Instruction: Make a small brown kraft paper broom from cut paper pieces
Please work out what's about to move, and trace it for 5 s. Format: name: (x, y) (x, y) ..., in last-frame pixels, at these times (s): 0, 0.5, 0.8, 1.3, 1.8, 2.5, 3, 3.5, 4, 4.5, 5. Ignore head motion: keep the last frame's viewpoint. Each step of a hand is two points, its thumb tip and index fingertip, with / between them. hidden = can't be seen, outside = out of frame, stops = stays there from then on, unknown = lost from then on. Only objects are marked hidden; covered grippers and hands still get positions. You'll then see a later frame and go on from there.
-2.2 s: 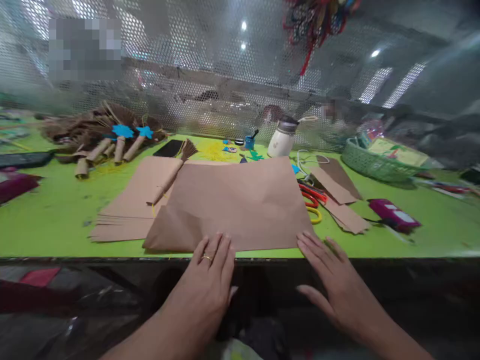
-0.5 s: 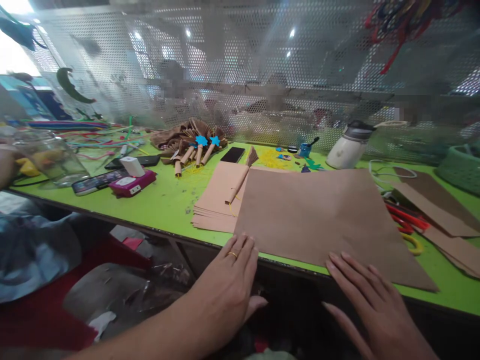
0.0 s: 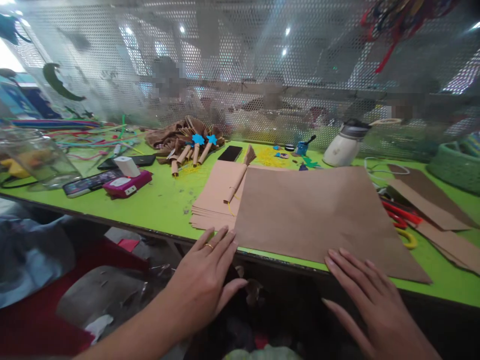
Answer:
large brown kraft paper sheet: (315, 215) (311, 211) (296, 210) (295, 211) (292, 212) (300, 211) (309, 211) stops
red and black utility knife: (402, 213) (402, 213) (402, 213) (382, 192) (391, 186) (471, 285) outside outside outside outside outside
left hand: (241, 277)/(240, 244) (247, 260)/(248, 239) (319, 255)/(325, 249) (328, 264)/(330, 247) (317, 248)/(329, 238) (327, 250)/(331, 240) (358, 260)/(371, 268) (370, 262)/(380, 262) stops
right hand: (331, 304)/(326, 264) (326, 290)/(319, 257) (324, 298)/(318, 265) (383, 196)/(379, 195) (388, 188)/(380, 184) (476, 294)/(437, 269) outside/(460, 292) outside/(466, 300) outside/(468, 306) outside/(475, 317) outside/(455, 304)

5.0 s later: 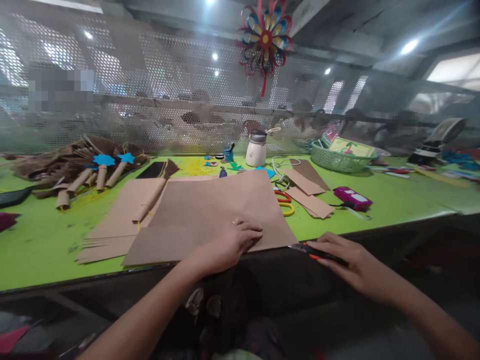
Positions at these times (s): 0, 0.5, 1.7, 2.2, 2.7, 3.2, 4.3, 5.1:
red and black utility knife: (317, 253) (317, 256) (297, 261) (280, 259) (278, 261) (289, 260) (269, 266) (242, 276)
left hand: (258, 241)/(268, 239) (258, 241)/(267, 239) (254, 240)/(268, 237) (254, 241)/(267, 237) (258, 240)/(263, 238) (220, 252)/(231, 252) stops
right hand: (324, 261)/(307, 248) (325, 264)/(308, 251) (303, 267)/(288, 256) (289, 267)/(272, 257) (285, 267)/(270, 256) (295, 267)/(280, 254) (277, 272)/(260, 261) (252, 284)/(234, 278)

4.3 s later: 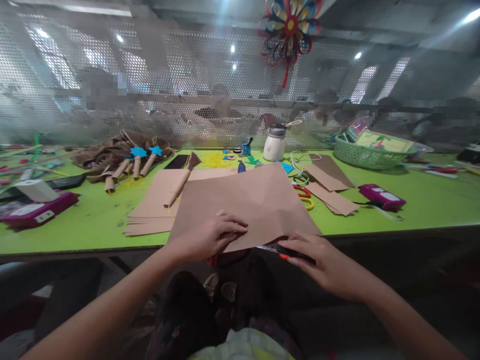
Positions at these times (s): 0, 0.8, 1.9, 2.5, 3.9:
red and black utility knife: (287, 253) (261, 258) (250, 264) (248, 264) (219, 269)
left hand: (240, 236)/(251, 235) (239, 234)/(250, 236) (196, 243)/(210, 237) stops
right hand: (295, 259)/(279, 248) (271, 266)/(254, 259) (256, 270)/(242, 262) (252, 271)/(237, 263) (227, 276)/(214, 272)

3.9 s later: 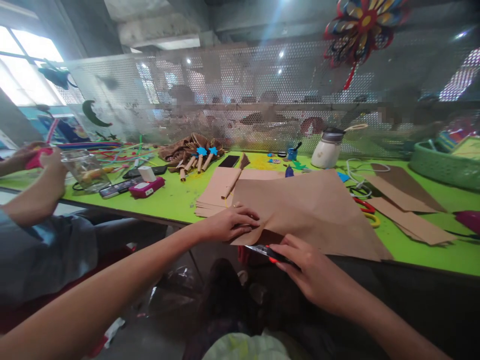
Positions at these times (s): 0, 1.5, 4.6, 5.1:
red and black utility knife: (274, 256) (264, 307) hidden hidden
left hand: (252, 230)/(263, 228) (252, 230)/(262, 226) (259, 164)/(260, 159) (251, 164)/(255, 157)
right hand: (282, 264)/(269, 257) (282, 317)/(263, 310) unknown

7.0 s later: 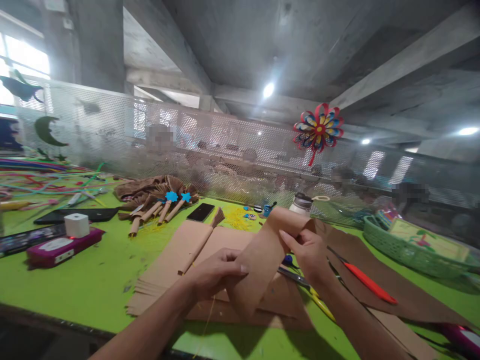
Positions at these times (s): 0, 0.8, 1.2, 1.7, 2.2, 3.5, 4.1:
brown kraft paper strip: (264, 255) (259, 280) (255, 276) (264, 282) (267, 263) (267, 248) (266, 250)
left hand: (249, 274)/(255, 277) (261, 270)/(266, 266) (257, 268)/(260, 256) (263, 279)/(269, 274) (253, 262)/(247, 263) (252, 255)/(250, 251) (248, 255)/(247, 256)
right hand: (280, 232)/(280, 230) (277, 263)/(267, 243) (285, 268)/(271, 237) (278, 264)/(272, 239) (285, 245)/(289, 227) (294, 238)/(295, 227) (291, 244)/(292, 232)

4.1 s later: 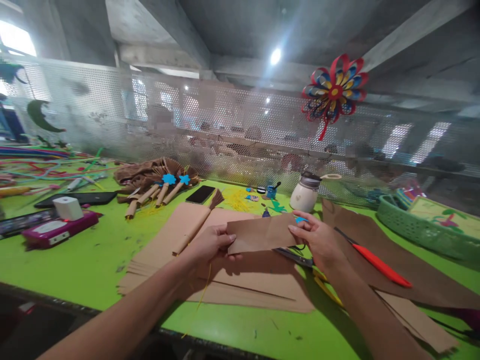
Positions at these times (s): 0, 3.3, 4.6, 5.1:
brown kraft paper strip: (263, 233) (272, 285) (267, 284) (280, 296)
left hand: (242, 238)/(241, 239) (247, 287)/(266, 287) (245, 276)/(257, 280) (271, 330)/(289, 295)
right hand: (291, 226)/(292, 213) (323, 347)/(300, 314) (306, 291)/(291, 290) (322, 340)/(308, 341)

